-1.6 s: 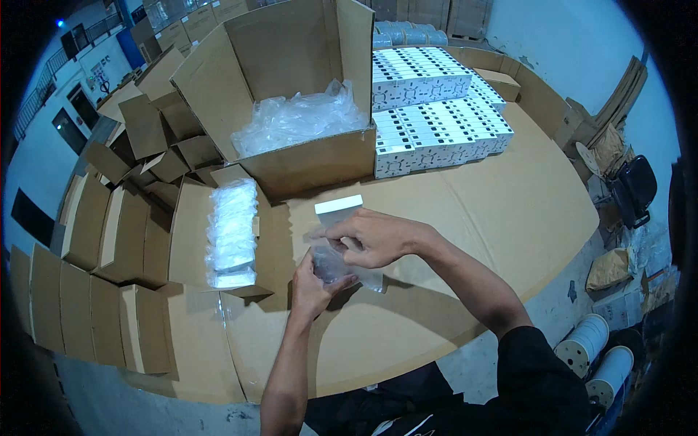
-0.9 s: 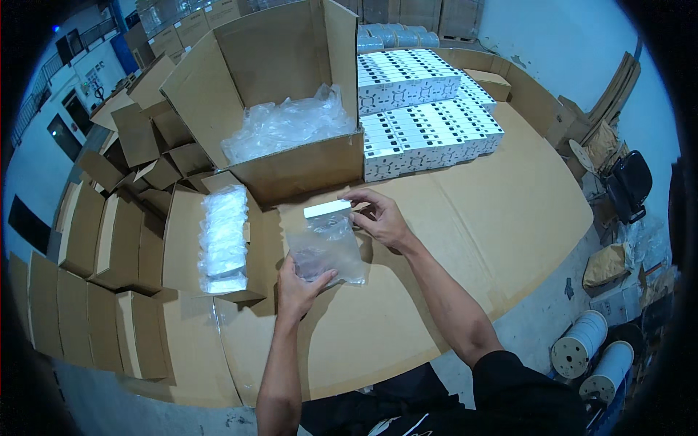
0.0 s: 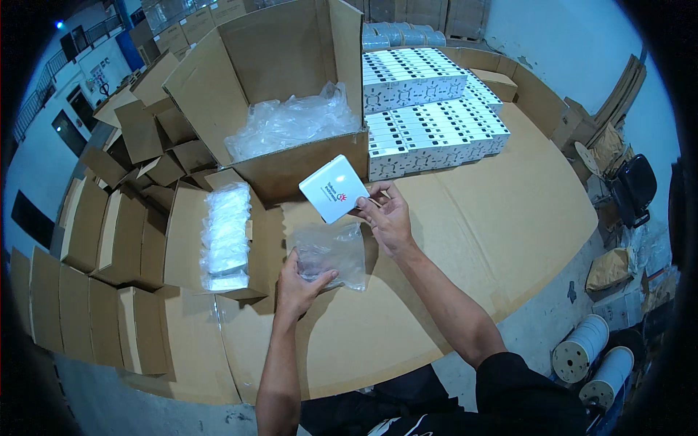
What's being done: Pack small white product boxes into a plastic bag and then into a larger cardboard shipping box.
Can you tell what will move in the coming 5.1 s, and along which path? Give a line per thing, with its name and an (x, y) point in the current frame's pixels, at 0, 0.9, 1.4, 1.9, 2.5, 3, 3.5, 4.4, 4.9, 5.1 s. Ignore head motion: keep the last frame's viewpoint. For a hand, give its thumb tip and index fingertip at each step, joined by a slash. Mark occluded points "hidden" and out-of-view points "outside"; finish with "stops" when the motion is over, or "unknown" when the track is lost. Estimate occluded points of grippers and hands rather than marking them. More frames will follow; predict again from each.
small white product box: (334, 189) (327, 229) (330, 234) (332, 239) (332, 232) (334, 234) (335, 233) (335, 232) (327, 236) (324, 237)
clear plastic bag: (329, 255) (328, 251) (336, 247) (331, 236) (330, 228) (332, 230) (333, 231) (336, 233) (327, 237) (327, 238)
left hand: (336, 273)/(320, 252) (331, 270)/(313, 249) (319, 240)/(319, 238) (313, 229)/(314, 225) (304, 226)/(307, 218) (313, 231)/(313, 229) (310, 228)/(300, 238) (324, 239)/(321, 228) (328, 241)/(323, 227) (329, 249)/(306, 228)
right hand: (361, 199)/(369, 192) (350, 217)/(355, 207) (346, 217)/(350, 204) (345, 211)/(339, 212) (347, 212)/(338, 204) (344, 224)/(344, 223) (355, 224)/(351, 209) (347, 235)/(338, 219) stops

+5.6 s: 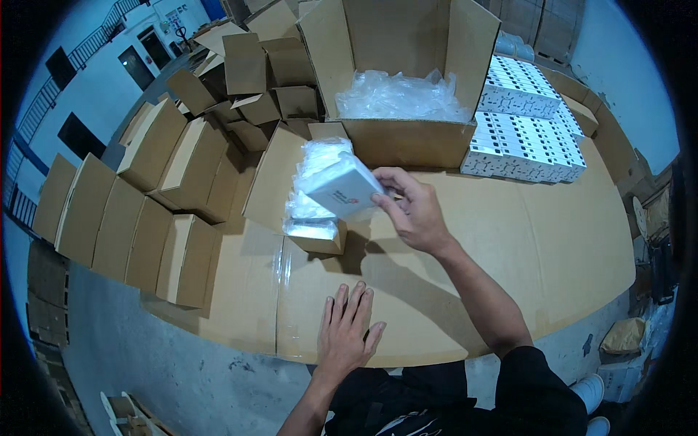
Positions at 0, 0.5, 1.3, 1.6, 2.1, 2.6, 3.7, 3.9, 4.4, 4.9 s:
small white product box: (345, 189) (318, 207) (299, 215) (308, 222) hidden hidden hidden hidden hidden hidden
clear plastic bag: (345, 190) (316, 207) (296, 214) (305, 222) hidden hidden hidden hidden hidden hidden
narrow cardboard box with hinged lid: (313, 198) (313, 198) (313, 198) (313, 198) (314, 191) (335, 210) (418, 271) (416, 273) (420, 281) (417, 280)
left hand: (381, 324)/(368, 292) (381, 325)/(371, 294) (383, 325)/(372, 294) (383, 326)/(369, 293) (349, 226)/(281, 223) (344, 246)/(292, 225) (392, 296)/(364, 247) (389, 298)/(369, 253) (390, 303)/(360, 255) (389, 300)/(356, 254)
right hand: (375, 196)/(373, 178) (347, 218)/(340, 194) (316, 255)/(298, 209) (319, 263)/(303, 217) (433, 250)/(440, 196) (459, 310)/(474, 264) (434, 302)/(440, 284) (436, 302)/(434, 289) (443, 307)/(419, 304) (446, 307)/(421, 295)

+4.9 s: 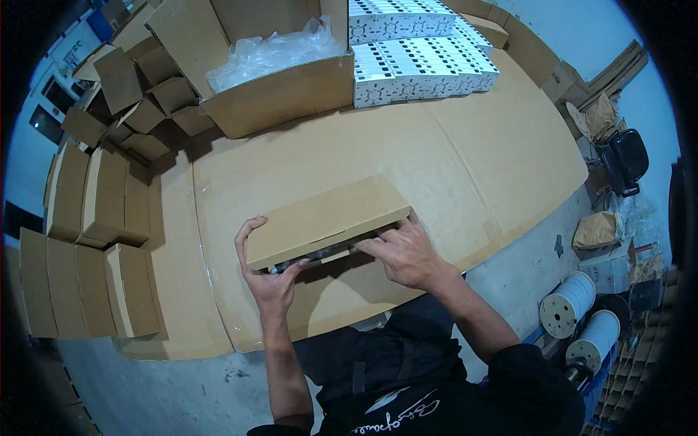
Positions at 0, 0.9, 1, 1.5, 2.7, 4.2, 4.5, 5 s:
left hand: (314, 258)/(263, 222) (292, 269)/(275, 242) (292, 269)/(276, 244) (289, 271)/(277, 247) (290, 270)/(275, 246) (328, 259)/(305, 256) (318, 255)/(298, 251) (314, 264)/(294, 251)
right hand: (378, 248)/(345, 242) (361, 274)/(342, 253) (365, 278)/(343, 260) (393, 243)/(396, 234) (397, 233)/(399, 221) (347, 254)/(345, 246) (354, 246)/(354, 234) (377, 238)/(382, 228)

